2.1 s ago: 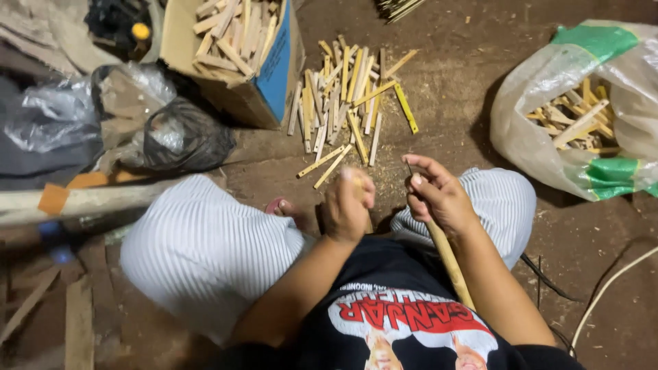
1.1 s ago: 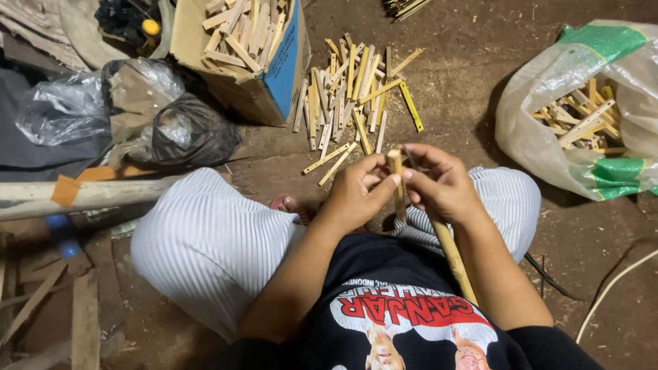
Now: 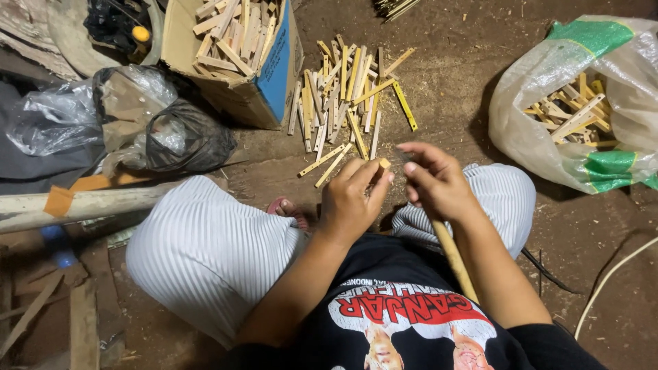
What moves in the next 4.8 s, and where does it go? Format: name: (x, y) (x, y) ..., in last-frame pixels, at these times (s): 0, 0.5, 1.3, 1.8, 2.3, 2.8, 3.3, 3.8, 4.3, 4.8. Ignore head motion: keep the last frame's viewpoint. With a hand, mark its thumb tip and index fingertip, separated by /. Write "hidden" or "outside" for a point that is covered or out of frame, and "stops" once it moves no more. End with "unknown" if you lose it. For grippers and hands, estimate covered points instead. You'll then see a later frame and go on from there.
carving knife with long wooden handle: (440, 230) (436, 240) (447, 238) (432, 244) (445, 233) (431, 240) (435, 235) (437, 234) (463, 239) (605, 219)
tan wooden stick with holes: (380, 175) (393, 173) (390, 174) (383, 173) (382, 170) (386, 172) (389, 177) (386, 174) (405, 208) (595, 113)
left hand: (387, 175)/(384, 165) (395, 176)/(391, 160) (389, 173)/(389, 166) (382, 173)/(378, 168) (375, 165)/(385, 164) (382, 168)/(386, 166) (382, 168)/(395, 178) (378, 163)/(391, 181) (425, 186)/(427, 176) (406, 147)/(410, 130)
right hand: (409, 167)/(401, 149) (406, 186)/(399, 158) (423, 179)/(418, 156) (397, 188)/(391, 161) (420, 173)/(414, 148) (400, 186)/(393, 159) (405, 175)/(398, 155) (404, 175)/(397, 153) (424, 180)/(426, 157) (650, 125)/outside

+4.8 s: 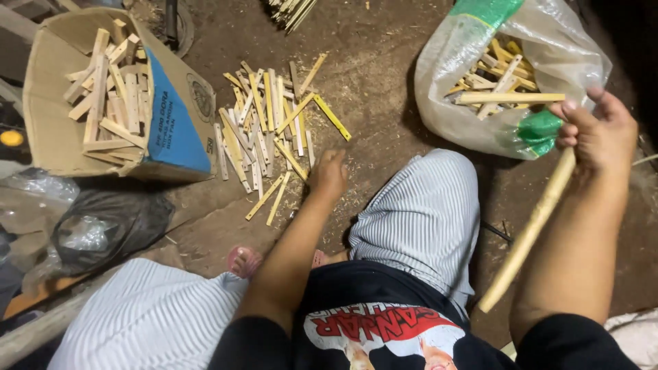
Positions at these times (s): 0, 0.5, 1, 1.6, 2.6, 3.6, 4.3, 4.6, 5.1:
carving knife with long wooden handle: (545, 206) (449, 247) (398, 253) (370, 321) (378, 341) (371, 329) (367, 329) (376, 306) (370, 331)
bright yellow stick with holes: (332, 117) (316, 120) (312, 184) (292, 255) (302, 271) (304, 254) (300, 258) (305, 275) (296, 265)
left hand: (343, 168)/(342, 150) (345, 145)/(344, 144) (317, 192)/(311, 179) (292, 262)/(290, 243) (305, 276)/(298, 260) (306, 254)/(305, 246) (298, 260)/(300, 249) (308, 273)/(308, 263) (282, 265)/(300, 254)
right hand: (563, 103)/(587, 94) (428, 181)/(418, 170) (358, 188)/(350, 159) (314, 264)/(299, 236) (326, 280)/(310, 254) (322, 276)/(305, 246) (321, 277)/(306, 244) (329, 247)/(312, 227) (322, 277)/(305, 244)

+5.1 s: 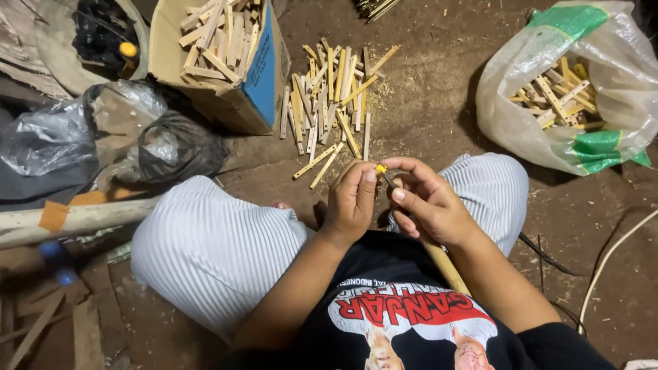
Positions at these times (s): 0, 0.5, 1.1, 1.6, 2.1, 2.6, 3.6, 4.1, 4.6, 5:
carving knife with long wooden handle: (432, 248) (429, 239) (437, 228) (431, 238) (445, 224) (432, 239) (432, 239) (442, 223) (431, 242) (451, 218)
bright yellow stick with holes: (379, 173) (348, 193) (376, 196) (380, 165) (383, 168) (378, 167) (382, 170) (385, 178) (381, 171) (378, 205)
left hand: (366, 170)/(379, 170) (297, 157)/(322, 184) (396, 188)/(399, 169) (376, 174)/(380, 158) (388, 175)/(389, 155) (380, 168)/(379, 168) (382, 172)/(379, 170) (386, 179)/(388, 176) (375, 168)/(381, 173) (375, 169)/(390, 173)
right hand: (395, 194)/(385, 162) (395, 187)/(384, 170) (398, 169)/(396, 143) (391, 178)/(386, 152) (415, 160)/(407, 141) (395, 186)/(387, 158) (398, 189)/(386, 162) (414, 162)/(406, 141) (394, 187)/(385, 159) (427, 151)/(420, 128)

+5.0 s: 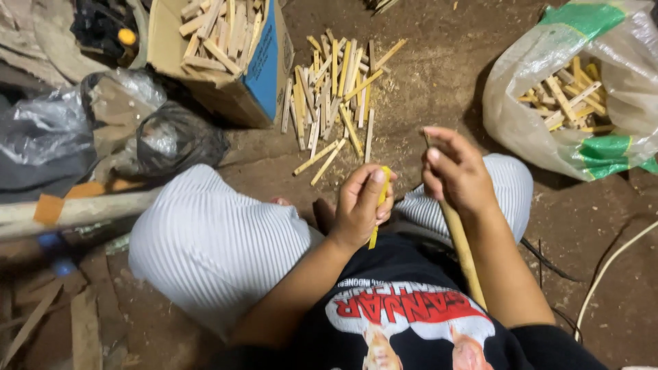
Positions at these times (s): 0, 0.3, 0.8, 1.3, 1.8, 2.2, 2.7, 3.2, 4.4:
carving knife with long wooden handle: (453, 223) (430, 237) (427, 232) (442, 203) (568, 173) (516, 196) (470, 188) (424, 210) (415, 218)
bright yellow stick with holes: (379, 206) (384, 168) (380, 168) (388, 152) (537, 110) (556, 114) stops
pale wooden stick: (369, 135) (369, 135) (369, 135) (369, 135) (369, 135) (368, 133) (392, 110) (366, 135) (358, 184)
left hand: (378, 171)/(392, 176) (380, 167)/(380, 169) (378, 166)/(377, 164) (394, 150)/(396, 137) (479, 103)/(473, 104) (371, 136)/(363, 126) (391, 103)/(380, 91) (368, 151)/(366, 125) (362, 173)/(352, 158)
right hand: (431, 153)/(425, 130) (396, 186)/(387, 157) (394, 180)/(383, 155) (405, 146)/(406, 121) (598, 87)/(608, 76) (514, 114)/(526, 94) (450, 111)/(447, 94) (383, 151)/(377, 121) (378, 164)/(370, 140)

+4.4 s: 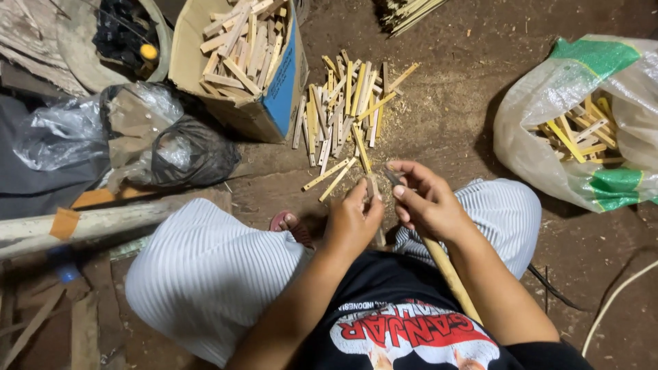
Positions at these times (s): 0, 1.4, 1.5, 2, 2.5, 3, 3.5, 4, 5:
carving knife with long wooden handle: (433, 247) (429, 252) (424, 251) (435, 252) (431, 253) (453, 242) (433, 261) (432, 262) (432, 256)
pale wooden stick: (376, 209) (374, 181) (376, 183) (375, 188) (372, 184) (374, 190) (383, 188) stops
left hand: (380, 199)/(370, 182) (370, 183)/(376, 176) (373, 185)/(378, 181) (375, 189)/(376, 189) (371, 183)/(372, 186) (363, 188)/(381, 196) (377, 188)/(383, 193) (377, 188)/(385, 195) (381, 186)/(388, 187)
right hand: (397, 190)/(389, 166) (395, 197)/(386, 169) (390, 201)/(379, 173) (401, 197)/(389, 175) (392, 196)/(379, 177) (428, 177)/(420, 156) (395, 205)/(385, 177) (395, 209)/(386, 179) (397, 203)/(388, 175)

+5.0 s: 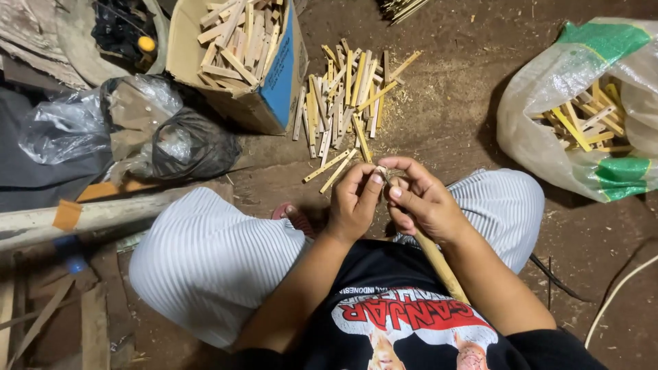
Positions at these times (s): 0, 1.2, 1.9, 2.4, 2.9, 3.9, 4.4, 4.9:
carving knife with long wooden handle: (427, 245) (439, 243) (472, 230) (443, 238) (433, 247) (438, 251) (447, 243) (434, 254)
pale wooden stick: (379, 176) (385, 189) (406, 183) (381, 190) (385, 181) (391, 210) (385, 177) (382, 181)
left hand: (376, 174)/(383, 176) (377, 187)/(391, 185) (378, 178)/(388, 172) (388, 177)/(382, 158) (383, 184)/(383, 176) (390, 190)/(388, 191) (380, 170)/(393, 169) (379, 178)/(382, 177)
right hand: (392, 192)/(383, 164) (406, 182)/(395, 163) (441, 170)/(445, 139) (414, 173)/(408, 151) (396, 188)/(392, 163) (399, 189)/(391, 167) (425, 182)/(417, 156) (398, 196)/(390, 169)

